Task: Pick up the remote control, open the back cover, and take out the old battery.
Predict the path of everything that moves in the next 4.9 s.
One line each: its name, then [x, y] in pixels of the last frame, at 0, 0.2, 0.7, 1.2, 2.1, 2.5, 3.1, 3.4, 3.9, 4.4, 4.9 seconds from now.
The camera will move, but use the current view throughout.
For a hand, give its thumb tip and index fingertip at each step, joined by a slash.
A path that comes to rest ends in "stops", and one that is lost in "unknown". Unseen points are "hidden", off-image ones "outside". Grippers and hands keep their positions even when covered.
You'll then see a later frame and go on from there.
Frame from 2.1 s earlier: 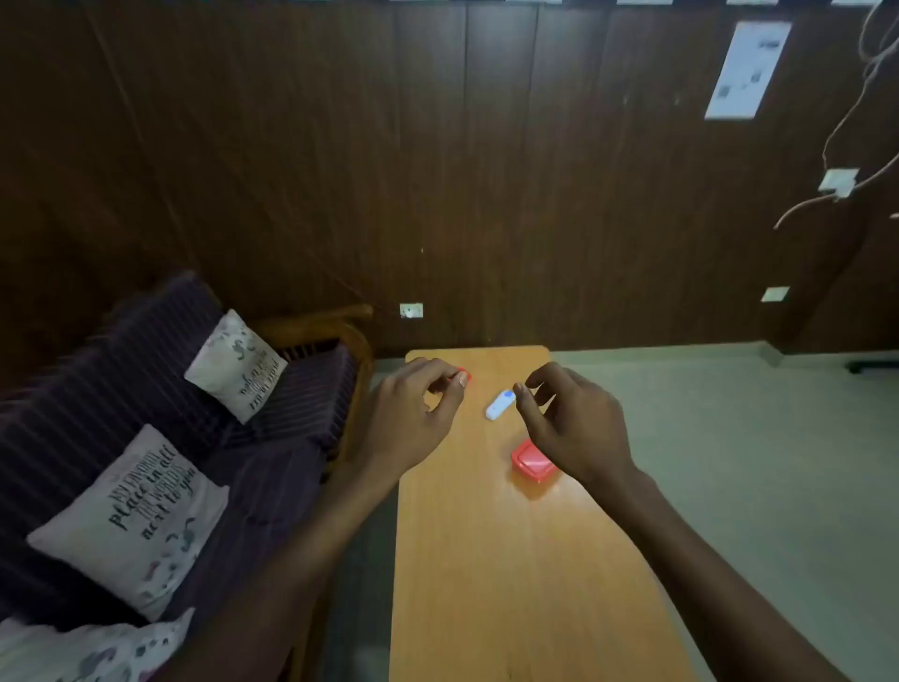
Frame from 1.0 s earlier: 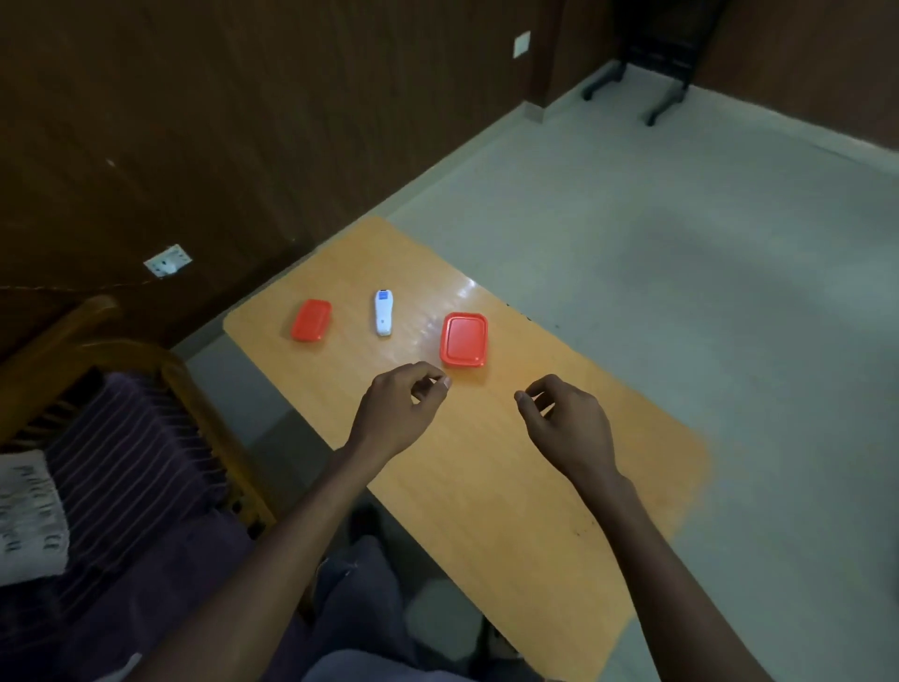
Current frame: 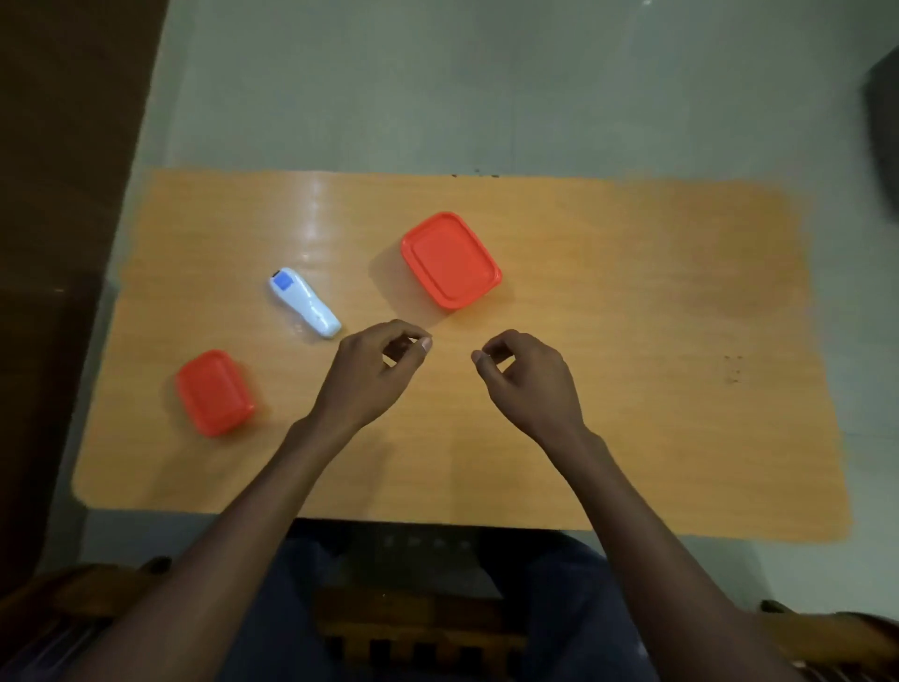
white remote control: [305, 302] [305, 302] [305, 302] [305, 302] [378, 355] [412, 377] [394, 369] [393, 370] [392, 359] [368, 346] [383, 354]
white battery cover: hidden hidden hidden hidden hidden hidden hidden hidden [359, 501] [361, 497] [426, 426]
left hand: [424, 342]/[429, 344] [413, 343]/[416, 341] [380, 421]/[380, 415] [314, 416]/[318, 417] [364, 400]/[366, 377] [389, 419]/[388, 389] [378, 414]/[372, 383] [380, 417]/[369, 382] [383, 408]/[370, 374] [361, 391]/[348, 361] [372, 398]/[362, 368]
right hand: [476, 350]/[484, 353] [454, 343]/[463, 341] [408, 405]/[421, 395] [352, 395]/[369, 372] [358, 422]/[383, 395] [395, 422]/[401, 397] [381, 417]/[382, 390] [381, 418]/[381, 388] [381, 415]/[391, 378] [386, 424]/[395, 388] [447, 378]/[464, 366]

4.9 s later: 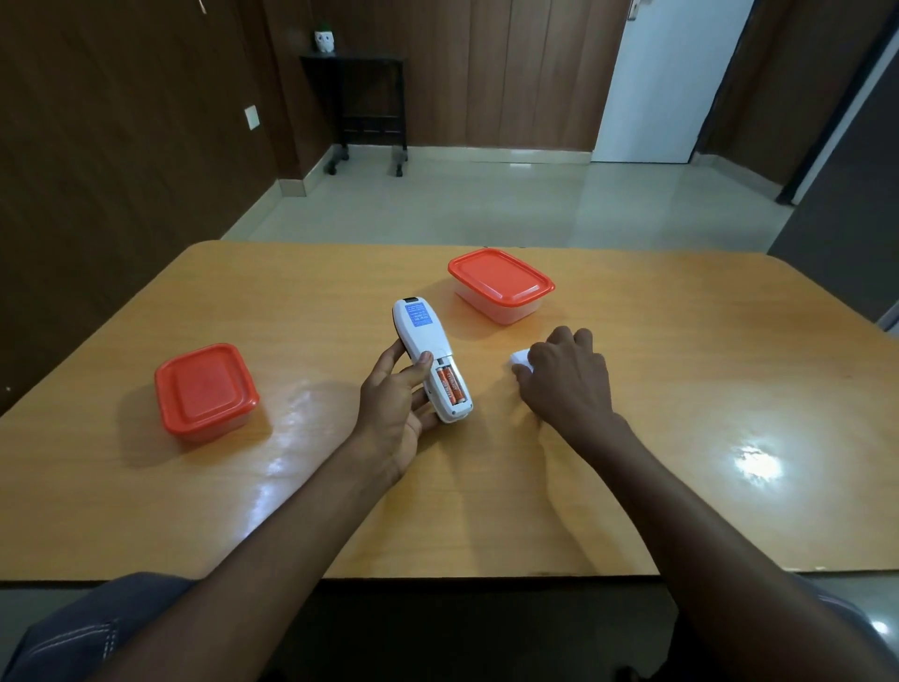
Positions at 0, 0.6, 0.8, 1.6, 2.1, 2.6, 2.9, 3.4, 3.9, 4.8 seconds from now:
white remote control: [433, 357] [435, 352] [437, 354] [437, 352] [432, 360] [424, 355] [429, 356] [438, 352] [428, 364] [412, 388]
white battery cover: [521, 360] [537, 375] stops
red battery: [454, 384] [457, 389] [457, 393] [454, 390] [452, 389] [445, 388] [450, 391] [457, 386] [481, 388] hidden
left hand: [435, 360]/[420, 333] [436, 360]/[421, 329] [437, 360]/[421, 327] [440, 361]/[421, 327] [437, 360]/[417, 331] [431, 357]/[410, 330] [433, 358]/[415, 328] [442, 359]/[418, 324] [433, 360]/[411, 334] [405, 367]/[400, 366]
right hand: [521, 362]/[537, 356] [443, 410]/[450, 372] [452, 438]/[449, 374] [452, 397]/[456, 373] [495, 370]/[494, 357] [452, 395]/[451, 376] [450, 435]/[446, 372] [451, 397]/[463, 372] [488, 385]/[487, 383] [496, 362]/[498, 363]

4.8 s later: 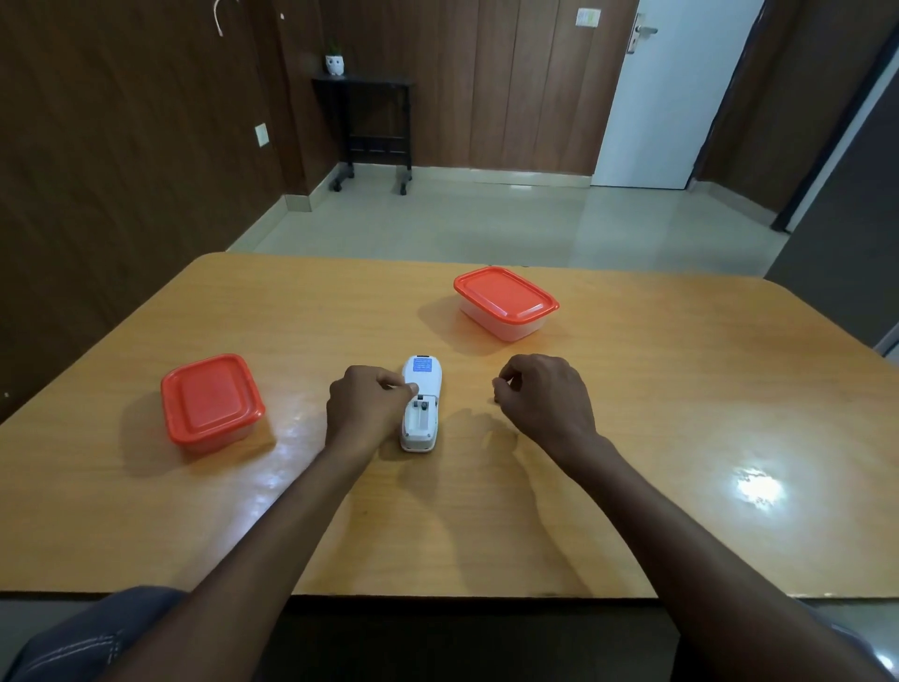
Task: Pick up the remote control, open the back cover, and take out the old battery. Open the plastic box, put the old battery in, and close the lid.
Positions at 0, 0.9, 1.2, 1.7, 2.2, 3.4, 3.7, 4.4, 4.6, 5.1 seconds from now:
large clear plastic box: [503, 322] [464, 306] [469, 358] [473, 338] [476, 325] [442, 404] [453, 396] [477, 379] [483, 380] [487, 380]
large red lid: [506, 294] [465, 289] [469, 357] [485, 370] [487, 369] [491, 360] [492, 374] [558, 288] [611, 289] [567, 339]
left hand: [412, 382]/[406, 380] [447, 324]/[416, 324] [461, 369]/[415, 331] [487, 386]/[439, 323] [480, 371]/[430, 337] [426, 307]/[474, 332] [448, 332]/[492, 336] [433, 339]/[468, 340] [435, 343]/[480, 348] [440, 341]/[477, 342]
right hand: [501, 379]/[503, 380] [508, 360]/[510, 337] [531, 364]/[541, 321] [502, 370]/[551, 302] [508, 364]/[569, 329] [513, 352]/[545, 323] [523, 366]/[541, 332] [593, 322]/[594, 319] [617, 311]/[633, 306] [608, 375]/[591, 368]

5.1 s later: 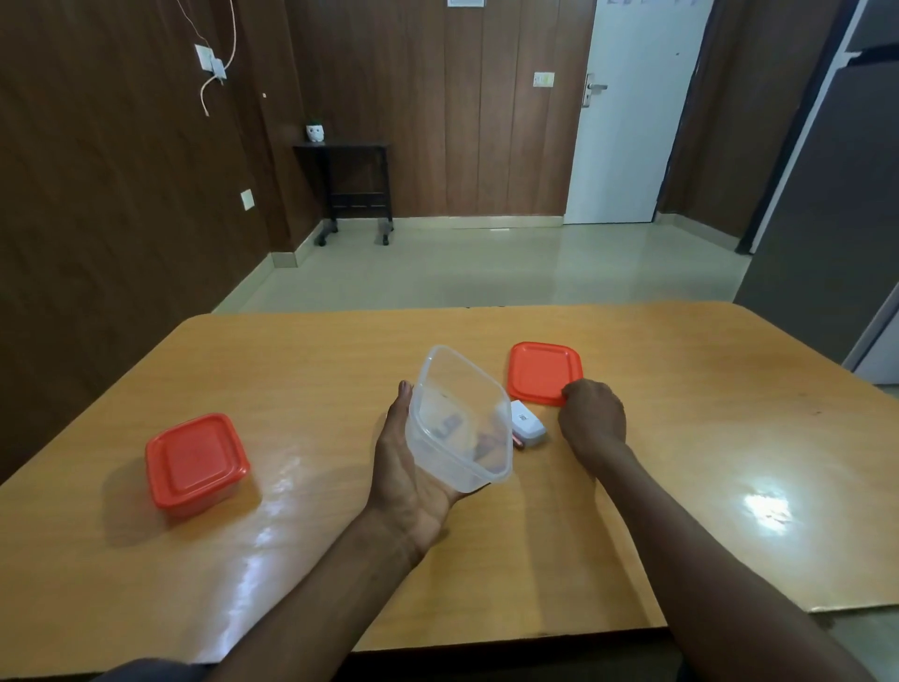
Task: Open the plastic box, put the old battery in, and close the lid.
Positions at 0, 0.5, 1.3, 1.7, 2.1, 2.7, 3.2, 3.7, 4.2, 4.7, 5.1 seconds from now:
red battery: [517, 443] [517, 443] [517, 443] [551, 454] [585, 466] [636, 482] [630, 480] [630, 480] [630, 480] [630, 480] hidden
red battery: [497, 443] [497, 443] [497, 443] [522, 451] [547, 459] [581, 470] [589, 471] [589, 471] [589, 471] [589, 471] hidden
large clear plastic box: [459, 419] [531, 454] [613, 480] [613, 480] [613, 480] [613, 480] [613, 480] [613, 480] [613, 480] [613, 480] [614, 495]
large red lid: [544, 373] [544, 368] [544, 368] [544, 368] [544, 368] [544, 368] [544, 368] [565, 384] [582, 382] [580, 393] [615, 446]
left hand: [414, 385]/[451, 384] [481, 424]/[514, 427] [498, 480]/[496, 453] [472, 476]/[482, 414] [473, 472]/[486, 455] [593, 439]/[580, 430] [586, 485]/[560, 448] [592, 512]/[560, 449] [594, 514]/[560, 448] [593, 515]/[561, 448] [592, 520]/[551, 454]
right hand: [584, 405]/[568, 399] [555, 417]/[543, 416] [516, 417]/[515, 406] [503, 439]/[504, 428] [508, 421]/[510, 406] [622, 470]/[624, 449] [610, 393]/[609, 394] [590, 406]/[610, 413] [609, 391]/[633, 396] [642, 392]/[635, 381] [682, 443]/[677, 437]

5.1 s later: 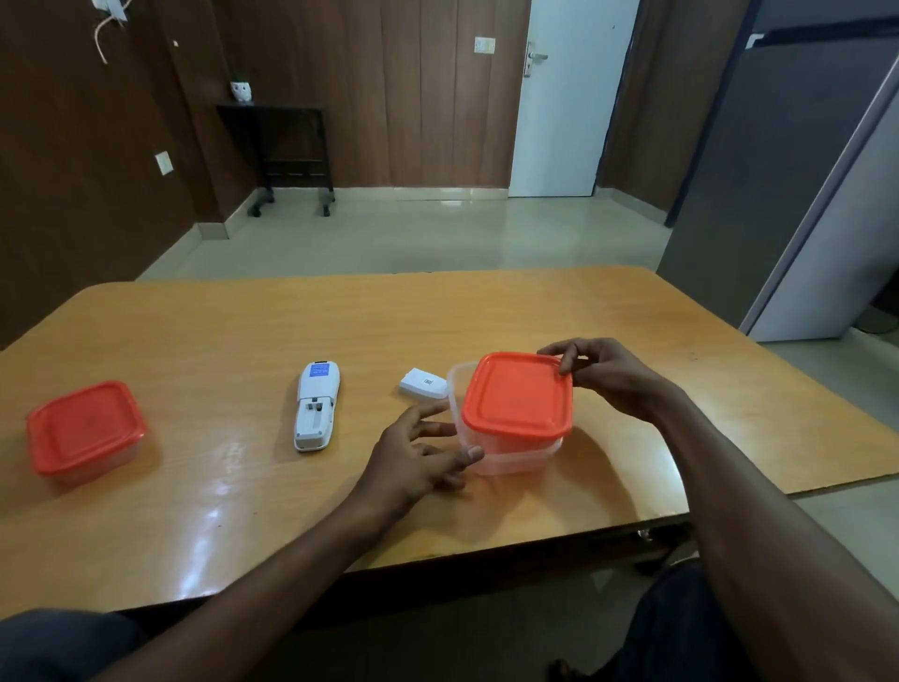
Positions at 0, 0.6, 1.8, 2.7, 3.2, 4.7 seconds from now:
large clear plastic box: [504, 433] [506, 446] [504, 452] [506, 436] [437, 385] [422, 380]
large red lid: [518, 395] [505, 406] [503, 419] [503, 405] [438, 376] [425, 374]
left hand: [480, 455]/[451, 401] [475, 434]/[456, 399] [474, 467]/[464, 409] [478, 452]/[458, 392] [423, 379]/[406, 379] [415, 372]/[384, 346]
right hand: [573, 387]/[566, 381] [535, 378]/[517, 364] [528, 392]/[518, 383] [522, 343]/[535, 364] [480, 309]/[472, 342] [471, 272]/[472, 333]

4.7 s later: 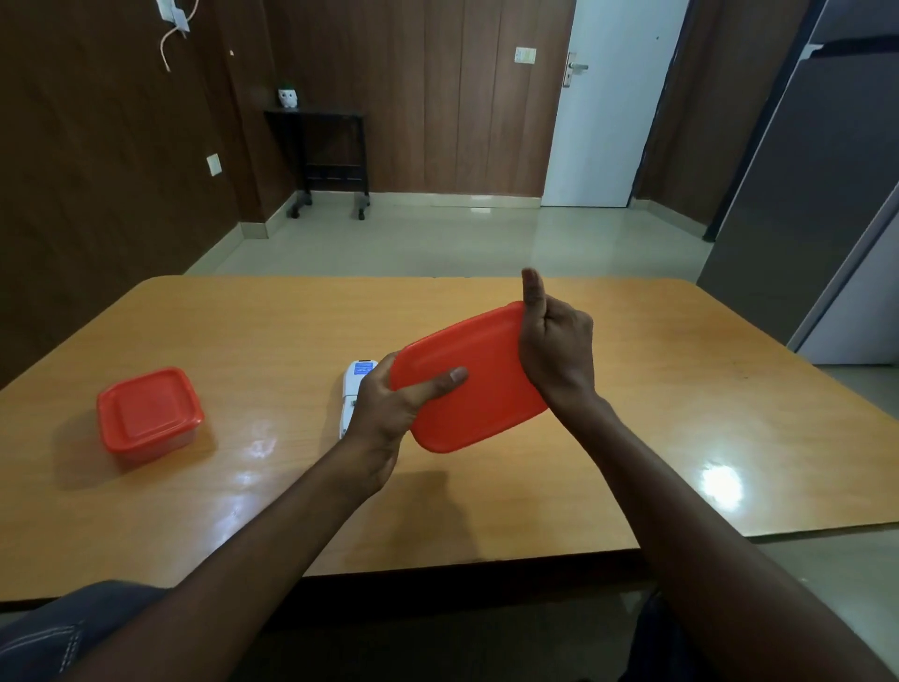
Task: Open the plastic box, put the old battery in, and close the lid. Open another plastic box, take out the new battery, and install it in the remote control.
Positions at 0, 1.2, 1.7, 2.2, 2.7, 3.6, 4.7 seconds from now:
large clear plastic box: [472, 382] [488, 397] [487, 418] [574, 425] [663, 371] [670, 287] [665, 293]
large red lid: [472, 377] [488, 394] [487, 415] [575, 395] [673, 348] [679, 274] [665, 275]
left hand: [468, 374]/[435, 348] [490, 382]/[450, 340] [490, 388]/[475, 356] [532, 400]/[518, 394] [604, 341]/[584, 342] [610, 351]/[597, 338] [283, 419]/[284, 421]
right hand: [527, 278]/[524, 338] [510, 280]/[514, 339] [484, 317]/[521, 357] [609, 419]/[609, 377] [668, 394]/[692, 383] [670, 303]/[694, 294] [330, 392]/[348, 389]

